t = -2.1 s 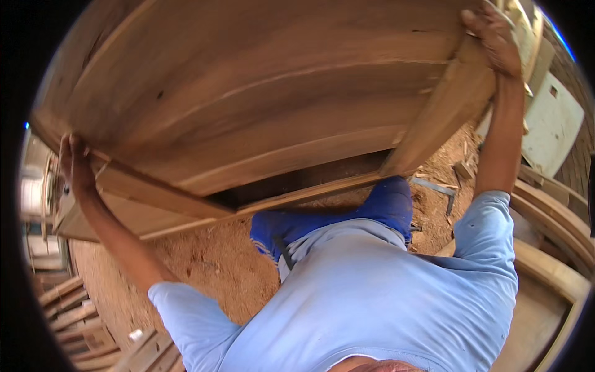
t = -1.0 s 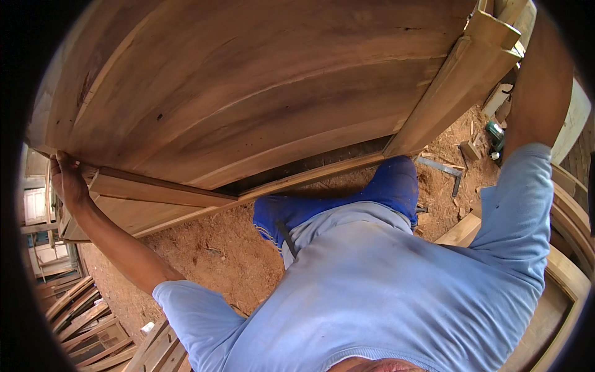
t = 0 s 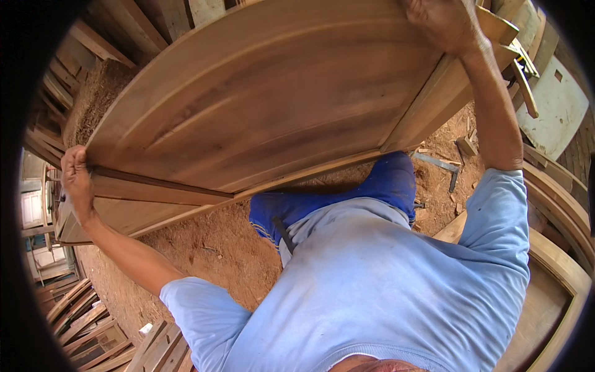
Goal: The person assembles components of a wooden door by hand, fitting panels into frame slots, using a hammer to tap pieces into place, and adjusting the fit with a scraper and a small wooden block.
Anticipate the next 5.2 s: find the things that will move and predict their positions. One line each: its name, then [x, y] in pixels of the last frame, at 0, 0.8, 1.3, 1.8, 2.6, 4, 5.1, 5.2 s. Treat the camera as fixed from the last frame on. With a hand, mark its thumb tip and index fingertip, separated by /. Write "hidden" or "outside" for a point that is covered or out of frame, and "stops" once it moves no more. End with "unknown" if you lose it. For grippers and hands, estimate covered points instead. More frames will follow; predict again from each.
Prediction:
dark-streaked wooden door panel: [265, 116] [304, 107] [300, 104] [309, 104] [260, 133] [279, 122] [268, 131] [273, 130]
hammer with wooden handle: [523, 86] [519, 70] [524, 62] [505, 138] [504, 89] [473, 108] [423, 156] [424, 157]
left hand: [81, 151]/[83, 150] [170, 105]/[144, 109] [170, 95]/[152, 111] [161, 97]/[151, 115] [179, 87]/[168, 99] [183, 154]/[157, 171] [139, 160]/[129, 160] [138, 159]/[133, 160]
right hand: outside [526, 66]/[533, 62] [513, 84]/[522, 81] [513, 106]/[509, 102] [503, 76]/[496, 72] [485, 75]/[478, 76] [444, 127]/[443, 133] [443, 129]/[443, 135]

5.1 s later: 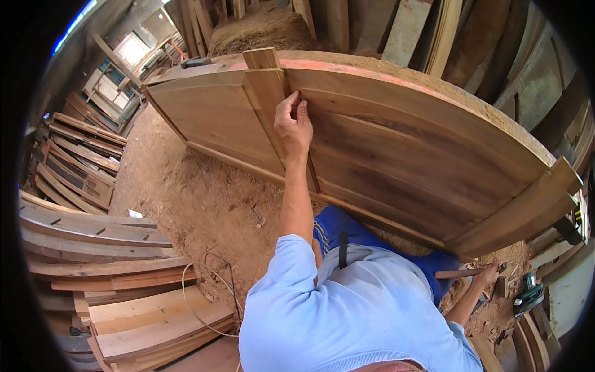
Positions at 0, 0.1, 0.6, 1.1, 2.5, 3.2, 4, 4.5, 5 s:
dark-streaked wooden door panel: [404, 163] [407, 165] [420, 157] [440, 165] [541, 199] [459, 175] [460, 177] [452, 186] [455, 184]
hammer with wooden handle: [470, 272] [470, 273] [465, 273] [487, 269] hidden hidden hidden hidden hidden
left hand: [303, 100]/[294, 92] [302, 99]/[296, 96] [359, 115]/[356, 96] [400, 92]/[385, 80] [504, 299]/[527, 263] [476, 133]/[462, 105] [479, 134]/[463, 105] [478, 129]/[457, 104] [478, 129]/[457, 105]
right hand: [498, 258]/[495, 262] [497, 259]/[494, 264] [493, 257]/[492, 258] [492, 263]/[485, 261] [563, 208]/[567, 202] [582, 208]/[589, 196] [584, 211]/[590, 203] [562, 231]/[565, 226] [568, 219]/[568, 217]

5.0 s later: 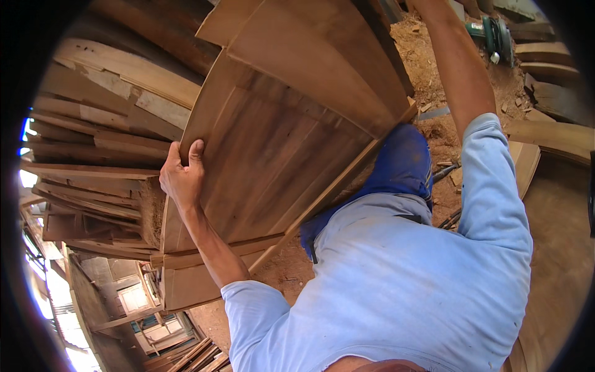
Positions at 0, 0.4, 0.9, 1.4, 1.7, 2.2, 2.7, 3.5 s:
dark-streaked wooden door panel: [265, 158] [251, 167] [247, 176] [257, 168] [261, 164] [257, 162] [251, 159] [234, 214]
left hand: [202, 138]/[187, 149] [208, 124]/[191, 134] [201, 126]/[189, 140] [199, 126]/[188, 139] [196, 126]/[188, 148] [179, 131]/[181, 153] [191, 133]/[190, 149] [208, 115]/[199, 126]
right hand: outside [406, 29]/[408, 18] [356, 67]/[383, 33] [353, 54]/[384, 28] [366, 67]/[392, 50] [366, 116]/[372, 116] [383, 127]/[384, 122] [423, 113]/[430, 116]

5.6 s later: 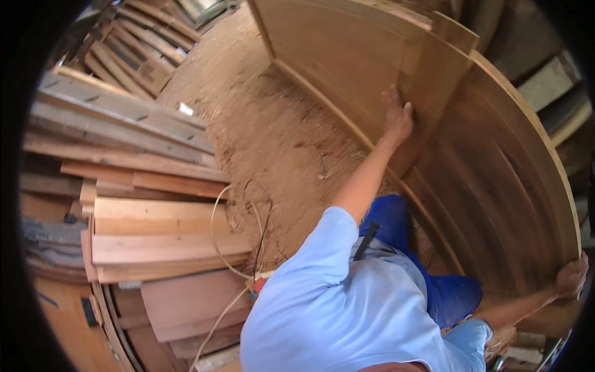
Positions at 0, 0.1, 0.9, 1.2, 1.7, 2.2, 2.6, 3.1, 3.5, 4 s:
dark-streaked wooden door panel: [488, 191] [494, 187] [502, 192] [498, 199] [506, 201] [506, 201] [498, 197] [500, 197] [500, 204] [509, 200]
left hand: [407, 104]/[388, 86] [404, 111]/[386, 93] [445, 109]/[428, 83] [529, 135]/[531, 120] [532, 133]/[526, 128] stops

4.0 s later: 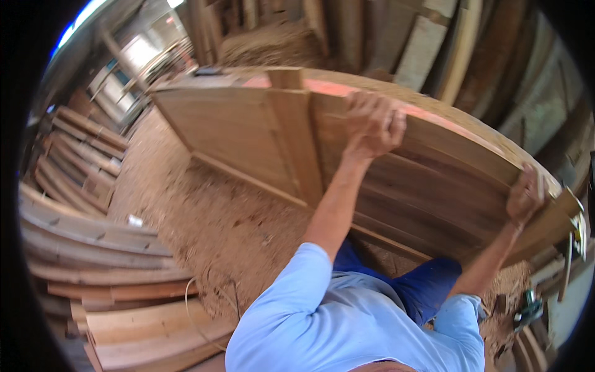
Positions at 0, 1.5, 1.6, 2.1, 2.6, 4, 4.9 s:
dark-streaked wooden door panel: [414, 181] [445, 186] [446, 187] [425, 190] [420, 187] [435, 188] [431, 185]
left hand: [400, 112]/[393, 110] [384, 105]/[380, 104] [386, 105]/[381, 104] [395, 110]/[387, 108] [401, 111]/[393, 111] [364, 84]/[355, 86] [362, 81]/[350, 83]
right hand: [529, 168]/[526, 164] [522, 162]/[520, 165] [523, 163]/[520, 166] [526, 165]/[524, 169] [529, 165]/[526, 161] [462, 307]/[459, 310] [389, 340]/[394, 346]

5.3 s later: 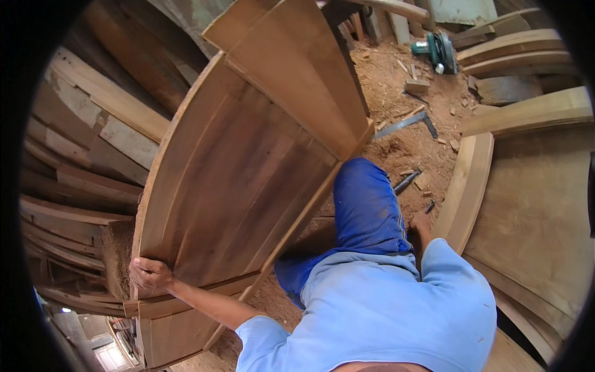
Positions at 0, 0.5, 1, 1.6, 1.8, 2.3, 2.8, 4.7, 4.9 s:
dark-streaked wooden door panel: [237, 186] [242, 187] [230, 193] [233, 180] [228, 178] [224, 187] [236, 178] [227, 208] [223, 202]
dark-handled chisel scraper: [406, 182] [406, 182] [406, 182] [406, 182] [406, 182] hidden hidden [422, 183] [426, 186]
left hand: [135, 258]/[140, 259] [153, 203]/[151, 215] [164, 177]/[160, 192] [155, 188]/[148, 212] [154, 189]/[147, 213] [150, 198]/[146, 221] [152, 191]/[148, 216] [173, 169]/[156, 173] [171, 172]/[158, 180]
right hand: [412, 220]/[421, 215] [415, 138]/[423, 132] [370, 11]/outside [333, 74]/[345, 61] [343, 83]/[353, 71] [344, 82]/[340, 74] [348, 82]/[344, 90] [409, 201]/[415, 196] [415, 210]/[421, 209]

